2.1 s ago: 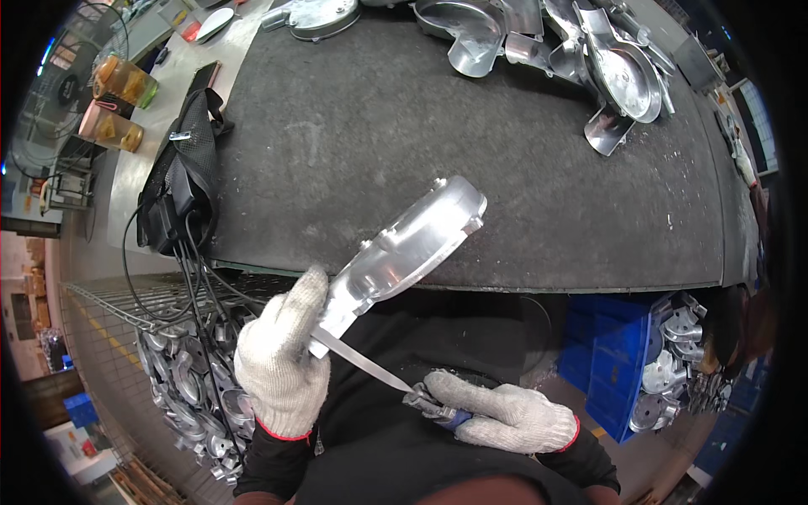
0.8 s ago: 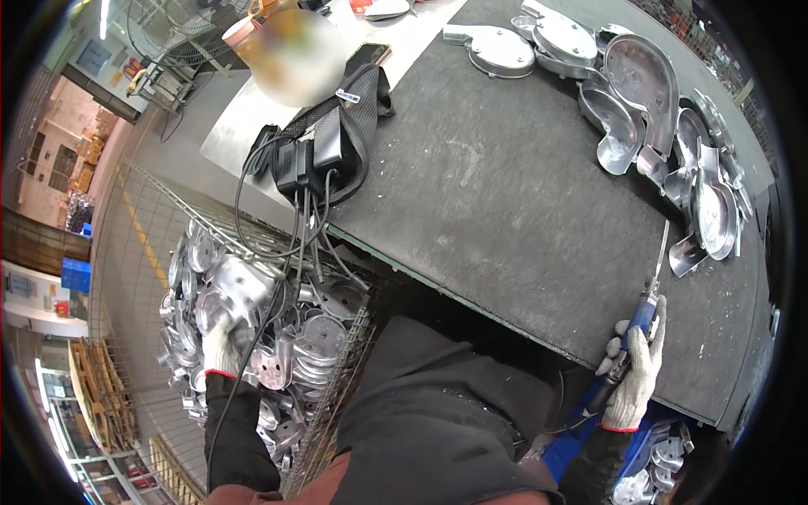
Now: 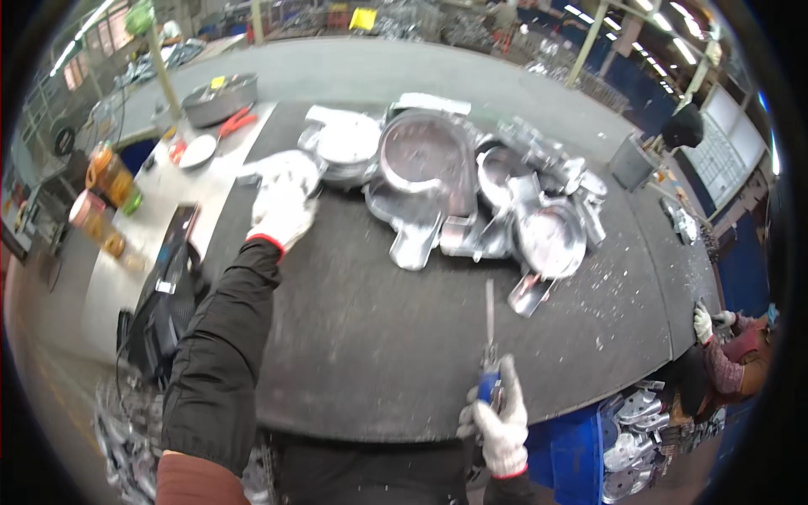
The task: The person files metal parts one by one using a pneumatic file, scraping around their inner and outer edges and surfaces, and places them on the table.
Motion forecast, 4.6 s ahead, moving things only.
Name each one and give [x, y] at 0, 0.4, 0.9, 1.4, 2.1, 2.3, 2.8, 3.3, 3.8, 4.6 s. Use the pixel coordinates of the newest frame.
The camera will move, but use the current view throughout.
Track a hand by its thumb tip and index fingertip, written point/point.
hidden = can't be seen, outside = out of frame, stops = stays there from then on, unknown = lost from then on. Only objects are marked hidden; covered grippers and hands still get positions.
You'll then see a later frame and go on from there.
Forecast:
pneumatic file with blue handle: [490, 375] [483, 386] [495, 374] [488, 383] [484, 415] [447, 474] [442, 484] [448, 483] [444, 471] [446, 466]
round metal casing with spout: [285, 174] [291, 213] [367, 389] [369, 417] [345, 384] [342, 390] [341, 391] [337, 393] [343, 398] [344, 399]
left hand: [308, 203]/[300, 177] [306, 189]/[291, 178] [386, 446]/[381, 380] [362, 475]/[375, 465] [331, 420]/[304, 389] [342, 442]/[304, 410] [339, 444]/[301, 415] [338, 446]/[301, 415] [333, 454]/[305, 416] [337, 451]/[309, 419]
right hand: [478, 406]/[508, 363] [470, 415]/[498, 375] [483, 401]/[513, 361] [475, 409]/[507, 371] [479, 451]/[499, 395] [458, 502]/[462, 453] outside/[453, 472] outside/[461, 470] [467, 499]/[454, 455] [469, 497]/[461, 454]

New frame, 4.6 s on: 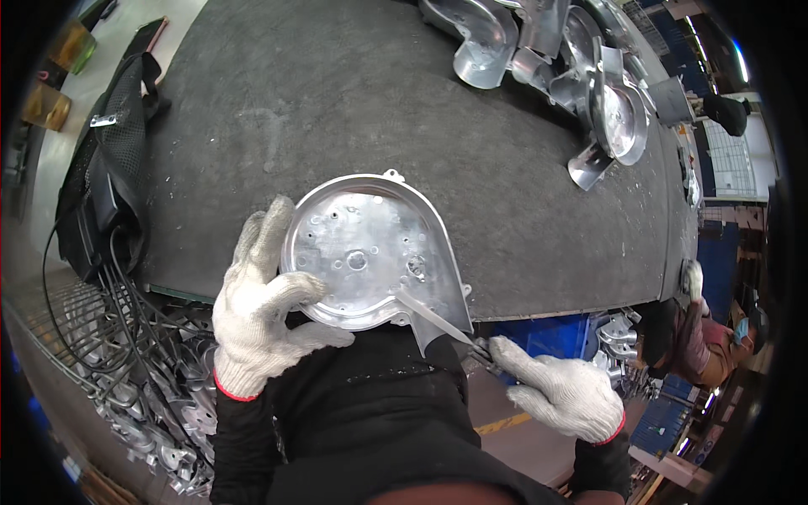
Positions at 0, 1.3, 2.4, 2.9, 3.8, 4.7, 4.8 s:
pneumatic file with blue handle: [485, 356] [471, 348] [477, 329] [468, 322] [449, 315] [457, 334] [456, 339]
round metal casing with spout: [367, 256] [362, 262] [365, 258] [368, 259] [375, 253] [378, 249] [382, 249]
left hand: [351, 338]/[311, 290] [354, 345]/[314, 300] [347, 342]/[307, 297] [351, 345]/[314, 296] [343, 327]/[323, 221] [341, 323]/[323, 221] [339, 319]/[319, 218]
right hand: [512, 401]/[502, 341] [480, 391]/[489, 323] [491, 380]/[495, 307] [484, 369]/[484, 294] [474, 366]/[471, 290] [483, 386]/[472, 316] [483, 388]/[470, 312]

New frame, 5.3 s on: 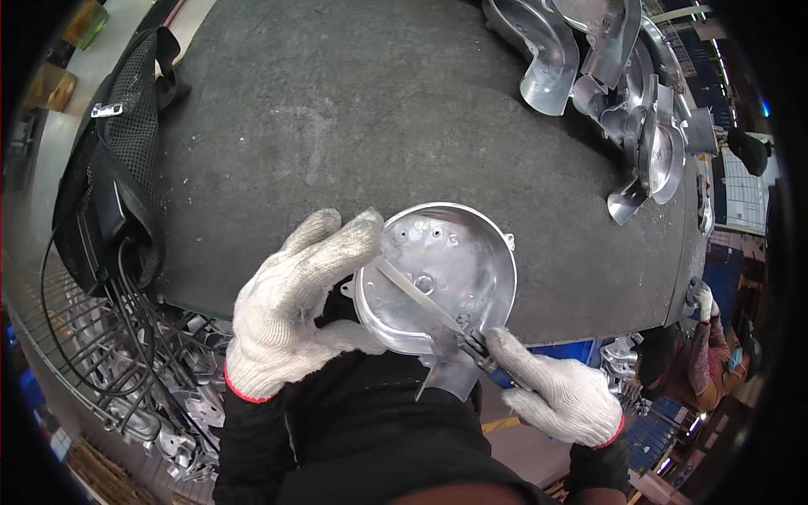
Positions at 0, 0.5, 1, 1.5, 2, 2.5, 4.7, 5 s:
pneumatic file with blue handle: [480, 352] [486, 367] [477, 367] [569, 374] [467, 367] [472, 366] [500, 329] [464, 375]
round metal casing with spout: [433, 280] [430, 282] [428, 283] [426, 264] [385, 230] [368, 229] [355, 267] [335, 276]
right hand: [500, 402]/[494, 328] [515, 409]/[501, 342] [506, 413]/[490, 345] [555, 427]/[593, 341] [476, 419]/[469, 337] [470, 403]/[491, 320] [506, 364]/[494, 337] [470, 411]/[474, 327]

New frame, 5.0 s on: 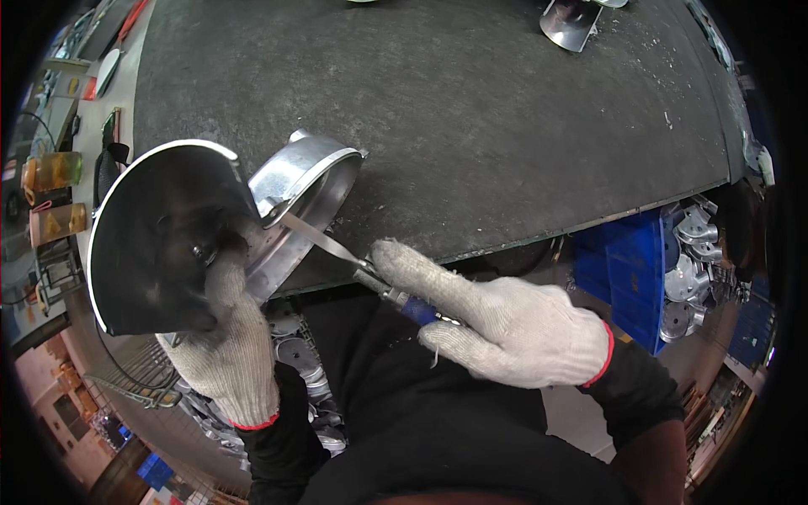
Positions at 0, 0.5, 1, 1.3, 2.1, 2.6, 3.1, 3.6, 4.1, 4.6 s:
pneumatic file with blue handle: [394, 295] [396, 272] [444, 300] [505, 296] [424, 260] [428, 201] [430, 252] [491, 204] [459, 277] [420, 244]
round metal casing with spout: [240, 234] [248, 202] [310, 175] [320, 118] [240, 214] [240, 200] [269, 223] [298, 181] [284, 205] [265, 214]
left hand: [226, 247]/[189, 233] [224, 230]/[197, 210] [298, 240]/[202, 155] [296, 182]/[247, 181] [197, 222]/[156, 187] [150, 210]/[133, 158] [208, 276]/[177, 209] [207, 215]/[183, 131] [203, 249]/[180, 163] [186, 262]/[159, 174]
right hand: [423, 342]/[390, 237] [446, 357]/[398, 265] [509, 356]/[453, 254] [529, 360]/[512, 265] [462, 328]/[436, 227] [453, 285]/[422, 208] [485, 290]/[447, 210] [506, 293]/[503, 208] [537, 290]/[455, 235] [494, 346]/[454, 255]

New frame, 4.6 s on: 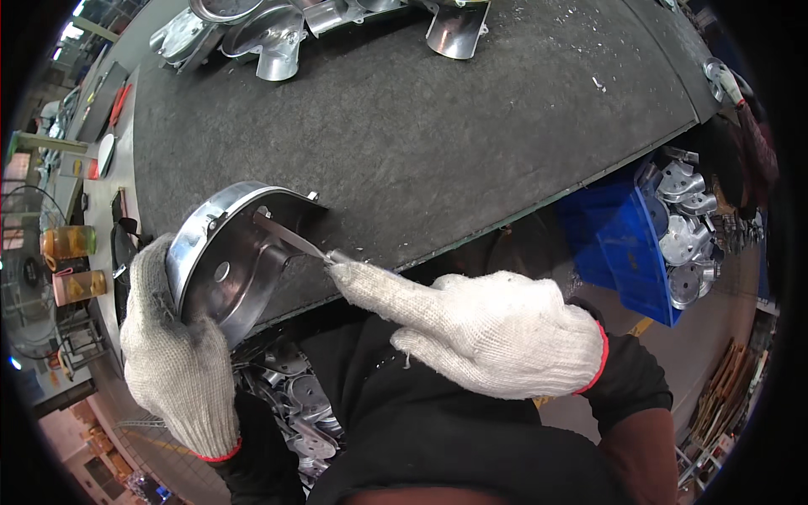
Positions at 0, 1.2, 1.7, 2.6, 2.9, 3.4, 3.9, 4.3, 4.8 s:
pneumatic file with blue handle: [338, 264] [377, 280] [442, 299] [406, 306] [406, 314] [386, 335] [400, 348] [401, 336] [395, 295]
round metal casing with spout: [234, 259] [242, 256] [250, 335] [273, 356] [275, 352] [273, 355] [270, 345] [266, 340] [266, 337]
left hand: [185, 296]/[162, 238] [202, 300]/[170, 243] [229, 366]/[206, 359] [247, 403]/[224, 391] [244, 405]/[226, 389] [244, 401]/[223, 389] [246, 392]/[223, 380] [245, 381]/[217, 372] [241, 385]/[215, 371]
right hand: [426, 342]/[367, 268] [423, 335]/[390, 253] [463, 343]/[444, 263] [431, 321]/[408, 273] [425, 325]/[408, 283] [414, 359]/[385, 306] [421, 333]/[384, 319] [423, 350]/[399, 297] [437, 340]/[392, 298]

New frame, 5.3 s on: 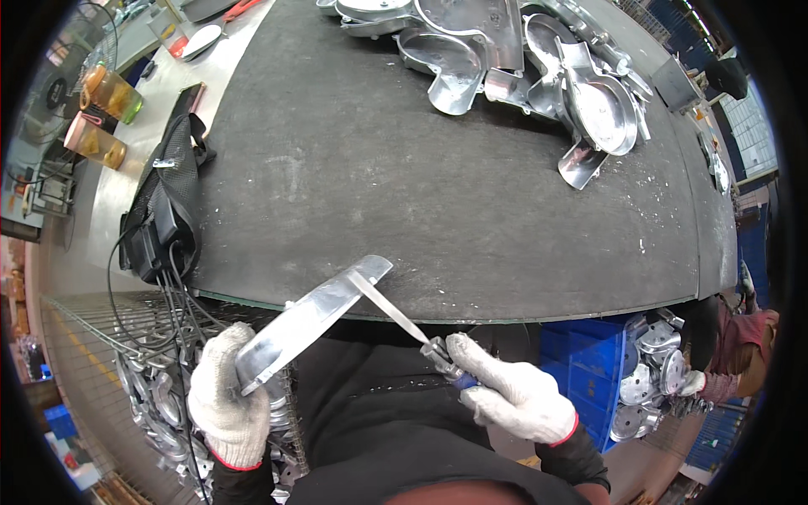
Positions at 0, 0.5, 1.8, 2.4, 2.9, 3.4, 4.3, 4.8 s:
pneumatic file with blue handle: [448, 365] [437, 413] [474, 381] [482, 406] [526, 350] [544, 322] [441, 367] [460, 384]
round metal casing with spout: [306, 323] [322, 326] [343, 322] [364, 300] [365, 292] [431, 248] [305, 299] [312, 300]
left hand: [257, 354]/[241, 333] [271, 373]/[263, 336] [289, 358]/[285, 310] [297, 345]/[302, 293] [307, 325]/[302, 281] [376, 297]/[379, 222] [243, 347]/[242, 325] [245, 352]/[247, 321]
right hand: [462, 399]/[458, 336] [458, 447]/[442, 386] [491, 424]/[483, 354] [505, 435]/[483, 364] [520, 416]/[542, 332] [536, 392]/[559, 301] [477, 403]/[454, 334] [516, 391]/[445, 347]

